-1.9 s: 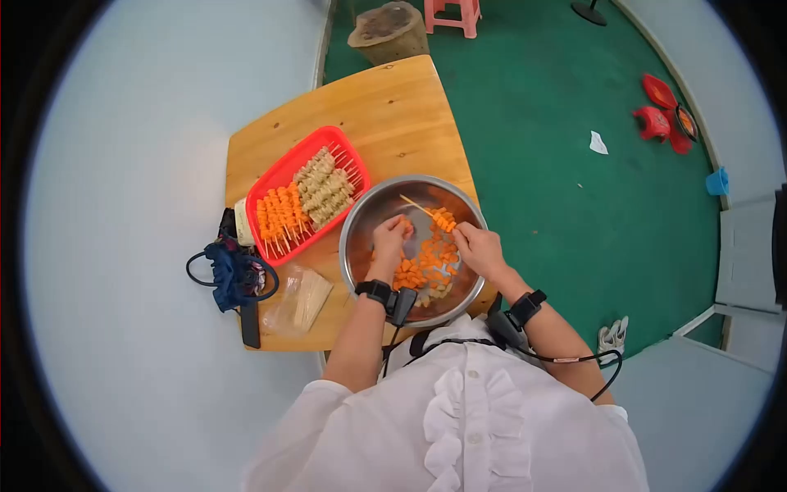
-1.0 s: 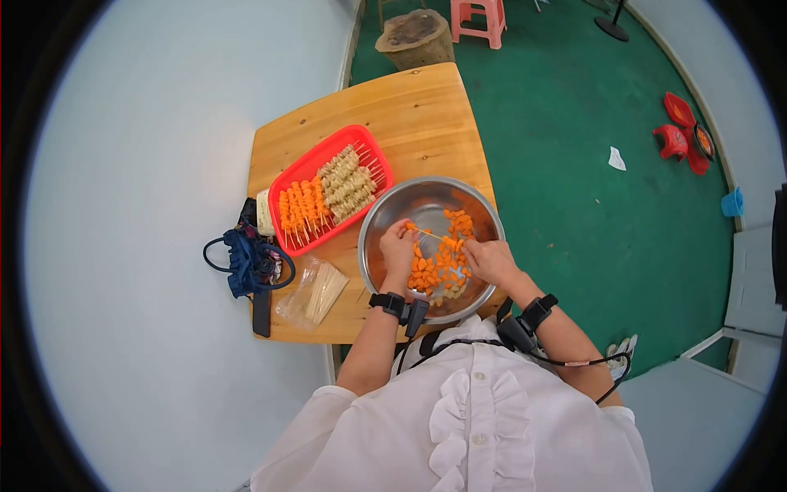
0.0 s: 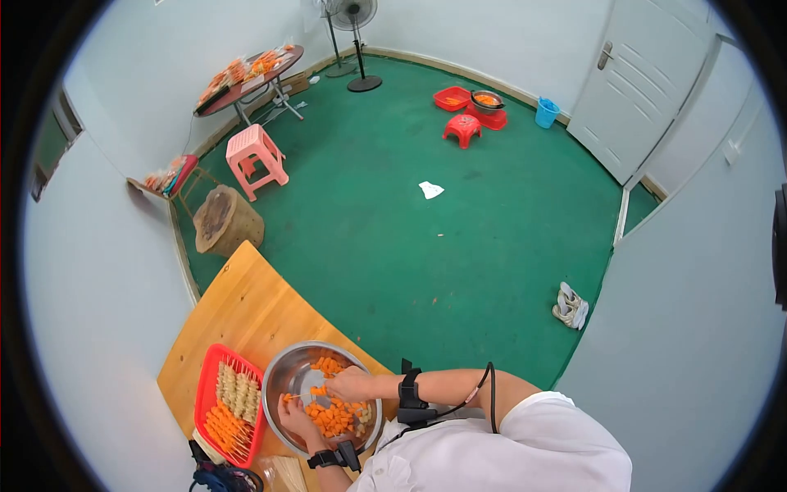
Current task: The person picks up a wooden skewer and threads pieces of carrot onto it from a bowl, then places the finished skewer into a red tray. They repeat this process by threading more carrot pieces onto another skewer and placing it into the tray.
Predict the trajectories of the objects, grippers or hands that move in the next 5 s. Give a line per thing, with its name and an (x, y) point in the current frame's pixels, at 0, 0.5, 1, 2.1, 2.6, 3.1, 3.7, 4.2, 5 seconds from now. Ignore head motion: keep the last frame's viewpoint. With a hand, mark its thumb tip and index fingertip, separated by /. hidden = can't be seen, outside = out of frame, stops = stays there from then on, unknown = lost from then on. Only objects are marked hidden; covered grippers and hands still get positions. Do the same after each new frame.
left hand: (288, 399)/(283, 393) (287, 401)/(298, 400) (283, 399)/(294, 397) (280, 400)/(287, 397) (283, 397)/(293, 394) (297, 390)/(305, 386) (323, 417)/(312, 411) (300, 408)/(300, 408) (290, 409)/(295, 404)

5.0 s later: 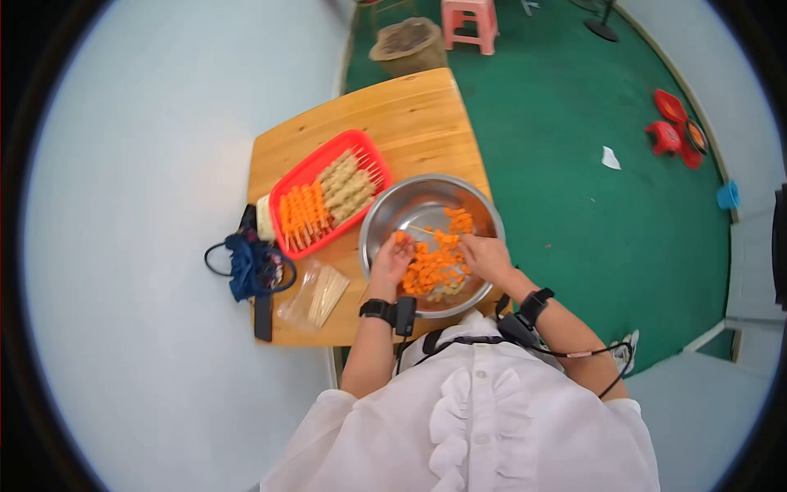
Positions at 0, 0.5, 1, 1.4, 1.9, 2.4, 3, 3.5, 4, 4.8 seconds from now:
wooden skewer with carrot pieces: (443, 236) (437, 243) (438, 243) (438, 242) (438, 242) (439, 243) (438, 243) (437, 243) (433, 243) (427, 235)
left hand: (392, 235)/(400, 234) (396, 234)/(403, 232) (396, 233)/(403, 232) (397, 234)/(403, 231) (397, 233)/(403, 232) (401, 235)/(405, 231) (396, 230)/(407, 231) (398, 232)/(409, 232) (394, 230)/(406, 231) (403, 225)/(414, 227)
right hand: (461, 246)/(468, 247) (457, 250)/(464, 251) (457, 250)/(464, 252) (457, 249)/(465, 251) (457, 249)/(464, 251) (457, 251)/(466, 252) (459, 250)/(465, 250) (456, 246)/(462, 250) (456, 251)/(458, 248) (447, 248)/(450, 245)

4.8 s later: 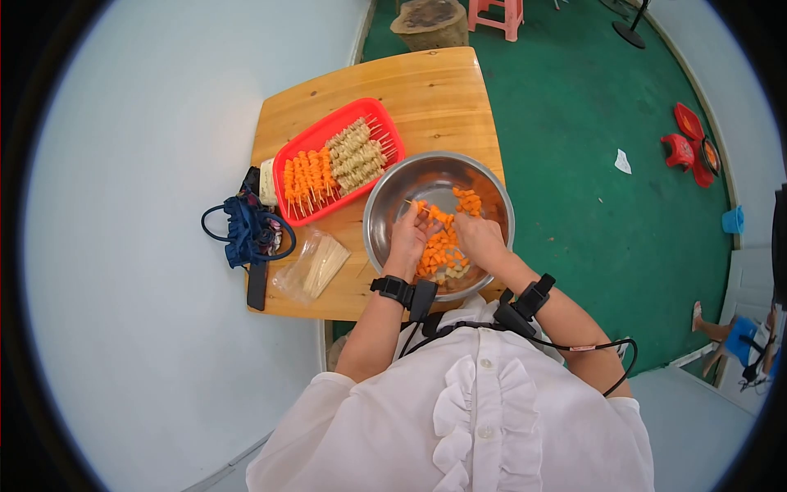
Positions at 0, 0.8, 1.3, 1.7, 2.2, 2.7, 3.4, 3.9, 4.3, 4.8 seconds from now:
wooden skewer with carrot pieces: (438, 214) (461, 188) (472, 186) (470, 187) (471, 188) (476, 190) stops
carrot piece: (421, 205) (455, 182) (468, 181) (466, 183) hidden hidden hidden hidden hidden hidden
left hand: (414, 201)/(426, 204) (429, 195)/(436, 196) (480, 221)/(475, 206) (469, 246)/(470, 235) (478, 240)/(478, 228) (474, 265)/(479, 259) (465, 268)/(464, 264) (445, 251)/(449, 246) (448, 252)/(446, 248) (423, 245)/(424, 235)
right hand: (458, 229)/(462, 227) (480, 205)/(485, 215) (489, 205)/(490, 213) (487, 200)/(487, 209) (487, 204)/(486, 210) stops

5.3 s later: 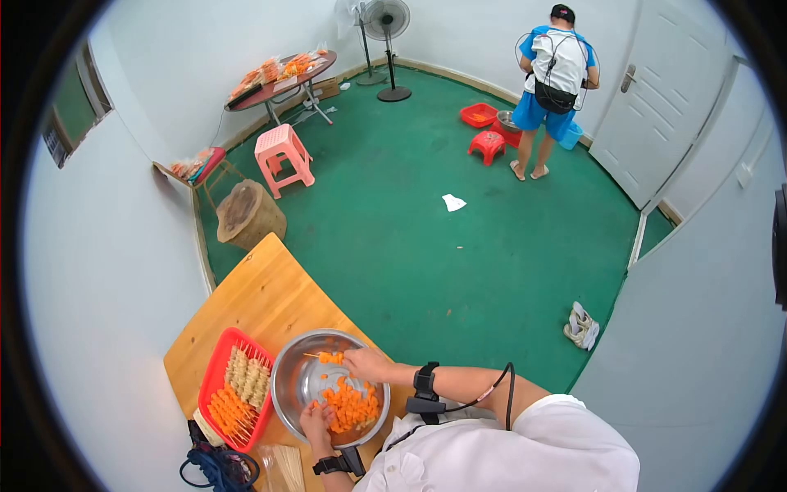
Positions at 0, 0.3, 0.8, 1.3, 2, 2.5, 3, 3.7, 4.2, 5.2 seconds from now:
wooden skewer with carrot pieces: (328, 358) (337, 383) (329, 393) (330, 393) (334, 394) (330, 390) (334, 389) (333, 376) (334, 376) (332, 386)
carrot piece: (315, 405) (314, 403) (312, 399) (312, 397) (316, 399) (319, 397) (324, 390) hidden hidden hidden
left hand: (318, 406)/(315, 401) (318, 399)/(319, 395) (316, 401)/(310, 397) (316, 401)/(311, 396) (320, 402)/(314, 398) (321, 402)/(316, 398) (327, 396)/(323, 388) (329, 396)/(327, 387) (328, 398)/(326, 395) (315, 394)/(311, 389)
right hand: (344, 362)/(350, 362) (355, 384)/(358, 380) (352, 385)/(356, 382) (352, 386)/(357, 383) (355, 389)/(359, 385) (353, 386)/(354, 381) (345, 388)/(351, 393) (348, 374)/(355, 371) (350, 374)/(357, 372) (351, 380)/(358, 377)

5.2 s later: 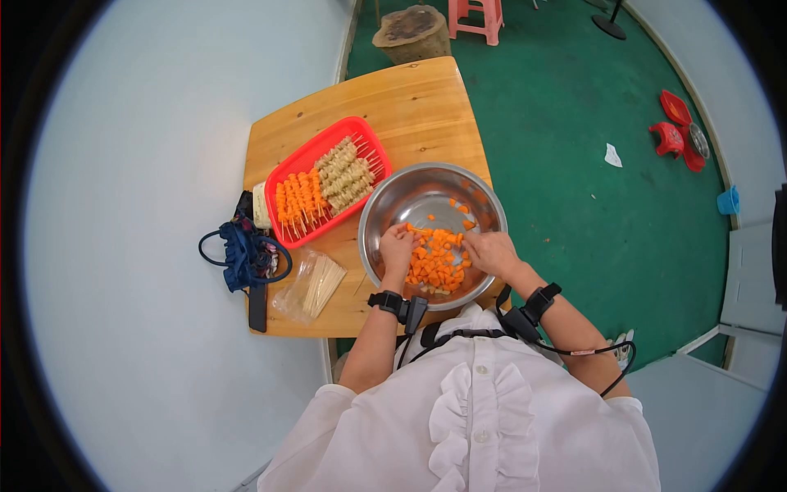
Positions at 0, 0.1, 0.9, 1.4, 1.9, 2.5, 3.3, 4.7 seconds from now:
carrot piece: (408, 228) (408, 227) (409, 225) (423, 221) (430, 225) (428, 223) hidden hidden
left hand: (409, 231)/(407, 224) (410, 231)/(408, 223) (408, 229)/(407, 222) (417, 228)/(418, 215) (423, 232)/(425, 220) (420, 226)/(420, 214) (423, 239)/(425, 235) (396, 221)/(402, 218)

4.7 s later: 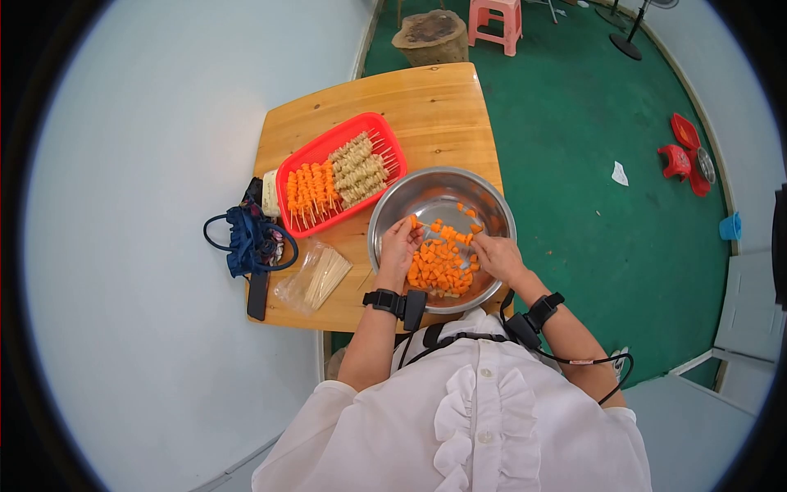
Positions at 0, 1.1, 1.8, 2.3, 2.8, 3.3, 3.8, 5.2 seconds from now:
wooden skewer with carrot pieces: (450, 234) (443, 234) (442, 228) (454, 227) (449, 250) stops
left hand: (408, 219)/(414, 216) (411, 219)/(410, 213) (418, 221)/(421, 213) (430, 223)/(433, 205) (426, 250)/(428, 246) stops

